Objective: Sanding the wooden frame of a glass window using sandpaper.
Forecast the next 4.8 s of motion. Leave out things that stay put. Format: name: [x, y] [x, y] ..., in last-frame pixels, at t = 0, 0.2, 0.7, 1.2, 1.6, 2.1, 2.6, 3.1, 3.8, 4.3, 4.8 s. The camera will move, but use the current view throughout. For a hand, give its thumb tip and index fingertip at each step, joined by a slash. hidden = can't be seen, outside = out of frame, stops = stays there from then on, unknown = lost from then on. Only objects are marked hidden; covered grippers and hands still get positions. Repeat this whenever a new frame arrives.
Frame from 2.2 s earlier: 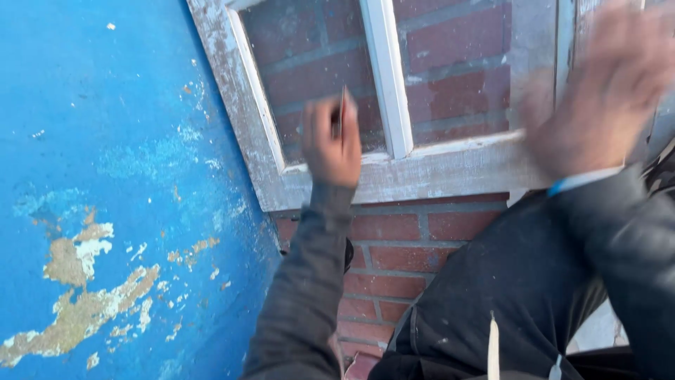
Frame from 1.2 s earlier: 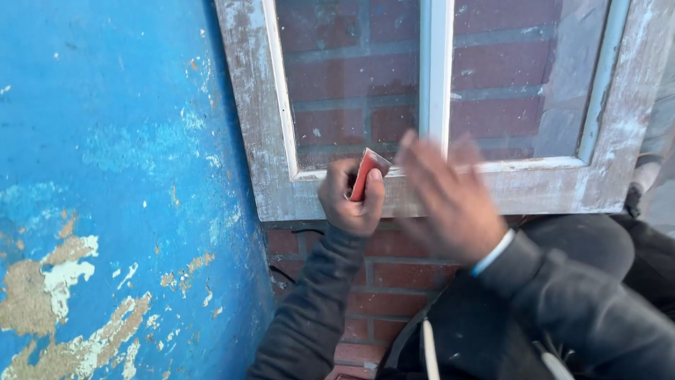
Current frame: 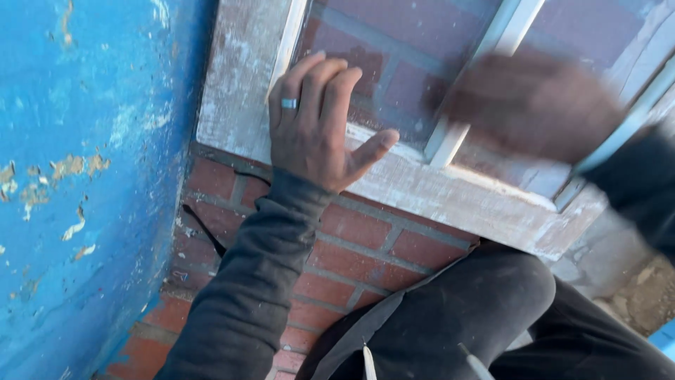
folded red sandpaper: [465, 112] [464, 113] [461, 116] hidden hidden hidden hidden hidden outside [507, 75] outside
left hand: [396, 132]/[359, 75] [399, 131]/[362, 75] [403, 142]/[364, 82] [404, 141]/[366, 86] [411, 146]/[374, 93] [409, 141]/[375, 88] [416, 138]/[377, 85] [418, 135]/[381, 82] [416, 133]/[380, 79] [416, 128]/[376, 76] [411, 128]/[374, 79]
right hand: [475, 116]/[453, 101] [468, 131]/[443, 119] [493, 113]/[453, 102] [472, 135]/[443, 134] [472, 135]/[461, 125] [471, 147]/[459, 125] [503, 34]/[513, 44] [535, 55]/[515, 36] outside [531, 75]/[494, 61] outside

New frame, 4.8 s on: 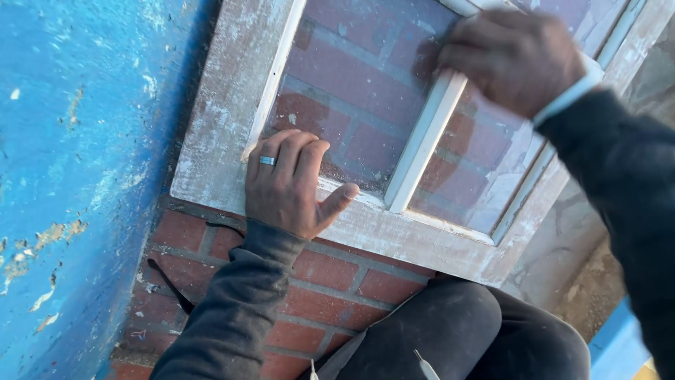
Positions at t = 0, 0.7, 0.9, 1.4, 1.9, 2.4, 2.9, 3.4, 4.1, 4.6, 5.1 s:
folded red sandpaper: [447, 65] [414, 144] hidden hidden hidden [411, 165] [410, 190] [408, 219] [442, 201] [451, 133] [424, 137]
left hand: [359, 185]/[325, 143] [354, 187]/[323, 143] [353, 194]/[322, 147] [352, 191]/[322, 143] [350, 192]/[321, 142] [349, 190]/[320, 143] [354, 192]/[325, 143] [353, 186]/[324, 138] [432, 253]/[469, 208] [435, 135]/[466, 136] [398, 150]/[431, 169]
right hand: [462, 45]/[445, 48] [436, 133]/[410, 131] [455, 67]/[434, 60] [451, 95]/[427, 75] [431, 125]/[413, 102] [406, 199]/[383, 191] [432, 124]/[423, 106] [415, 227]/[395, 203] [428, 203]/[433, 203] [521, 170]/[578, 174] [527, 165]/[574, 156]

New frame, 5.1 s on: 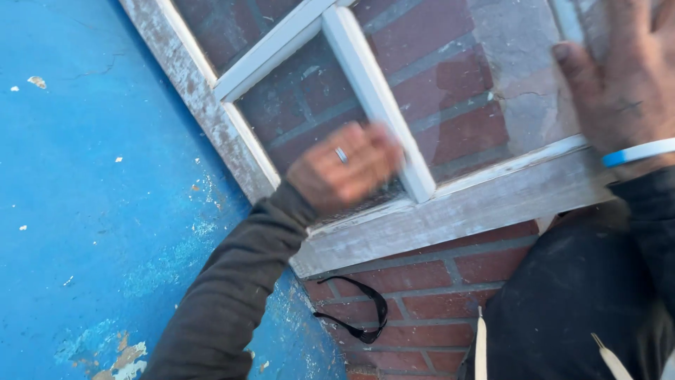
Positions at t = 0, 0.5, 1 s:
folded red sandpaper: [388, 146] [392, 153] [415, 182]
right hand: [555, 35]/outside [565, 38]/outside [570, 40]/[596, 15]

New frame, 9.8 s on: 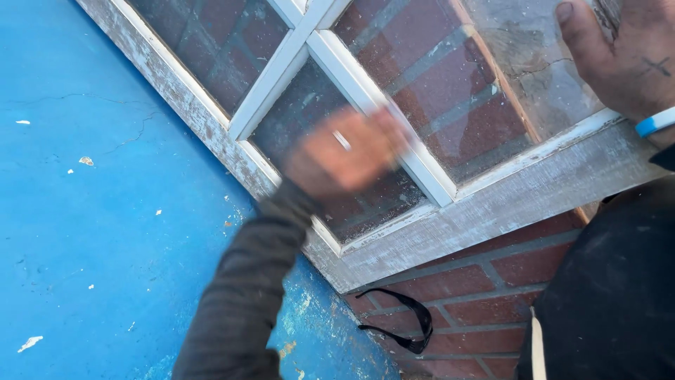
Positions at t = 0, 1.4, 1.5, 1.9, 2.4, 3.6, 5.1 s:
folded red sandpaper: [392, 127] [342, 66] [336, 53] [344, 87] [329, 66] [327, 74] [390, 134]
left hand: [377, 134]/[394, 119] [334, 93]/[345, 71] [331, 86]/[344, 63] [341, 86]/[353, 72] [328, 83]/[328, 65] [318, 84]/[323, 69] [376, 137]/[391, 122]
right hand: outside outside [554, 2]/outside outside outside stops

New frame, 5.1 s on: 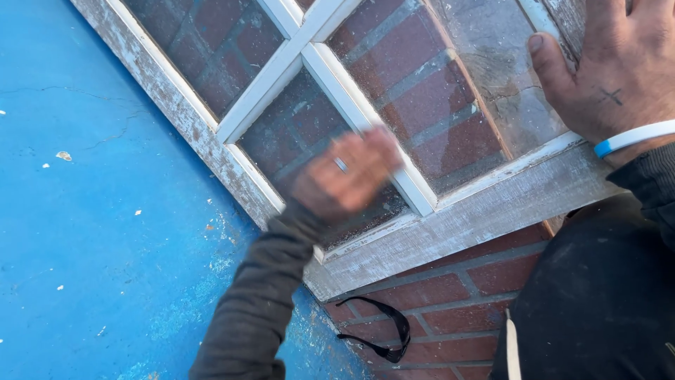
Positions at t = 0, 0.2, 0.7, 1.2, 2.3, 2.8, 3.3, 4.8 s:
folded red sandpaper: [386, 148] [403, 165] [411, 181] [393, 160] [420, 190] [395, 164] [367, 133] [395, 166]
left hand: [373, 149]/[388, 136] [383, 173]/[405, 163] [382, 165]/[407, 158] [394, 171]/[397, 171] [400, 191]/[413, 186] [393, 188]/[410, 178] [382, 174]/[401, 155] [369, 165]/[391, 145]
right hand: [547, 26]/outside [552, 23]/outside [553, 25]/outside [555, 24]/outside [552, 23]/outside [550, 25]/[581, 6] unknown

